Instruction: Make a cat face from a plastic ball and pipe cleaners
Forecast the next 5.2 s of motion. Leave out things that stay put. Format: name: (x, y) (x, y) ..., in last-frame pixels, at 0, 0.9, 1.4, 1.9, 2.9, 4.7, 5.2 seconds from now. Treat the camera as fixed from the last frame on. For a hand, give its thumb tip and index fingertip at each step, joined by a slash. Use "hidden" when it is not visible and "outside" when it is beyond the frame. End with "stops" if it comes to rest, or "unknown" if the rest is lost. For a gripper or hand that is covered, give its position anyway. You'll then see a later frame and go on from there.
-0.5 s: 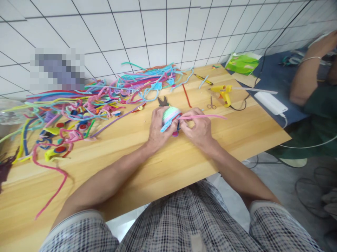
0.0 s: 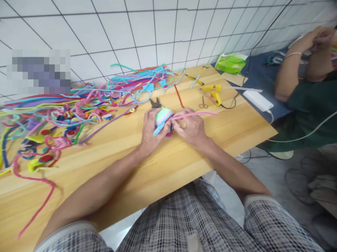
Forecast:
plastic ball wrapped in pipe cleaners: (164, 120) (134, 100) hidden hidden (153, 112) (156, 114) (155, 113)
light pink pipe cleaner: (195, 113) (151, 65) hidden hidden (174, 91) (183, 92) (192, 109)
yellow and green pliers: (156, 104) (156, 104) (156, 113) (217, 106) (187, 125) (196, 120) (184, 122)
left hand: (168, 122)/(163, 111) (150, 101)/(147, 94) unknown
right hand: (174, 119)/(173, 118) (162, 120)/(169, 112) (170, 111)/(167, 111) (213, 101)/(212, 104) (189, 144)/(182, 139) (196, 135)/(193, 131) (190, 132)/(190, 111)

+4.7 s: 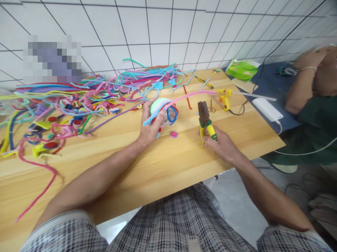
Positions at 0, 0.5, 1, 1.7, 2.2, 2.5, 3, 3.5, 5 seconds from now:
light pink pipe cleaner: (194, 93) (201, 111) (206, 121) (205, 124) (200, 116) (194, 98) (192, 100) (192, 105) (177, 95)
yellow and green pliers: (206, 122) (192, 123) (184, 117) (184, 122) (178, 119) (175, 113) (174, 112) (177, 113) (200, 127)
left hand: (164, 111)/(159, 102) (170, 119)/(157, 99) (176, 129)/(158, 101) (176, 129)/(160, 104) (171, 121)/(161, 102) (166, 116)/(154, 99) (165, 113)/(154, 99) (165, 113)/(156, 101) (163, 110)/(158, 103)
right hand: (202, 138)/(198, 134) (195, 134)/(198, 113) (184, 128)/(191, 107) (187, 126)/(188, 113) (183, 124)/(184, 118) (177, 119)/(178, 113) (178, 118)/(176, 108) (182, 120)/(180, 105) (200, 132)/(200, 122)

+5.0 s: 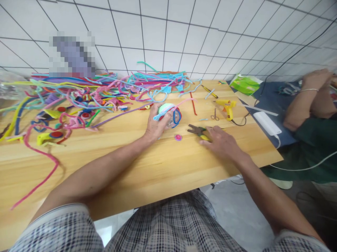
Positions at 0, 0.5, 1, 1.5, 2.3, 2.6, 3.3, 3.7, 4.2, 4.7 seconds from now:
light pink pipe cleaner: (185, 100) (196, 100) (197, 103) (198, 101) (202, 116) (201, 111) (207, 117) stops
yellow and green pliers: (203, 133) (213, 127) stops
left hand: (170, 112)/(166, 106) (174, 117)/(168, 106) stops
right hand: (202, 139)/(203, 129) (179, 106)/(182, 112) (179, 104)/(184, 112) (178, 104)/(183, 113) (178, 118)/(179, 116) (183, 108)/(185, 110) (176, 116)/(178, 109) (179, 113)/(180, 107) (214, 118)/(214, 118) (205, 114)/(209, 120)

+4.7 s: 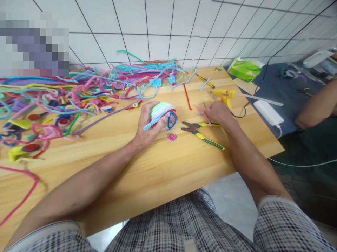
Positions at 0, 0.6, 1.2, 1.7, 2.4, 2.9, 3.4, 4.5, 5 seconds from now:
small scissors: (205, 108) (174, 106) (168, 110) (168, 113) (175, 113) (171, 118) (177, 115) (172, 116) (172, 118)
right hand: (201, 106)/(205, 113) (179, 112)/(184, 112) (165, 117)/(176, 122) (164, 117)/(177, 120) (166, 116)/(176, 120) (164, 116)/(176, 120) (173, 112)/(178, 115) (170, 118)/(174, 121) (169, 119)/(172, 122)

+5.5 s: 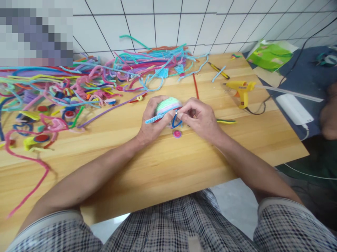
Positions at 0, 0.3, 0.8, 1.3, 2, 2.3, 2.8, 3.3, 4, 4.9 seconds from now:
small scissors: (177, 114) (180, 114) (216, 97) (221, 93) stops
yellow hot glue gun: (242, 89) (242, 89) (242, 89) (242, 89) (242, 89) (242, 89) (242, 89) (240, 88) (212, 100) (209, 101)
right hand: (175, 115)/(180, 118) (173, 114)/(180, 117) (212, 95)/(213, 92) (174, 112)/(174, 102) (172, 106)/(176, 100) (188, 100)/(193, 100) (202, 102)/(208, 99) (232, 95)/(238, 96) (204, 113)/(211, 116) (202, 116)/(203, 119)

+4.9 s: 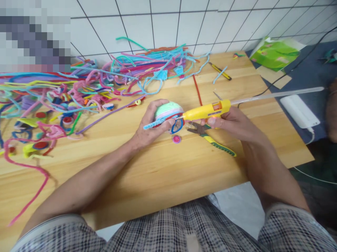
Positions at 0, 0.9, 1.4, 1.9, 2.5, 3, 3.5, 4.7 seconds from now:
yellow hot glue gun: (209, 111) (209, 112) (210, 112) (209, 113) (209, 113) (210, 113) (211, 113) (245, 92)
right hand: (201, 125)/(203, 126) (201, 124)/(201, 123) (203, 125)/(205, 125) (202, 124)/(205, 125) (200, 123)/(197, 124) (203, 124)/(202, 124) (202, 124)/(204, 124) (224, 100)/(227, 101)

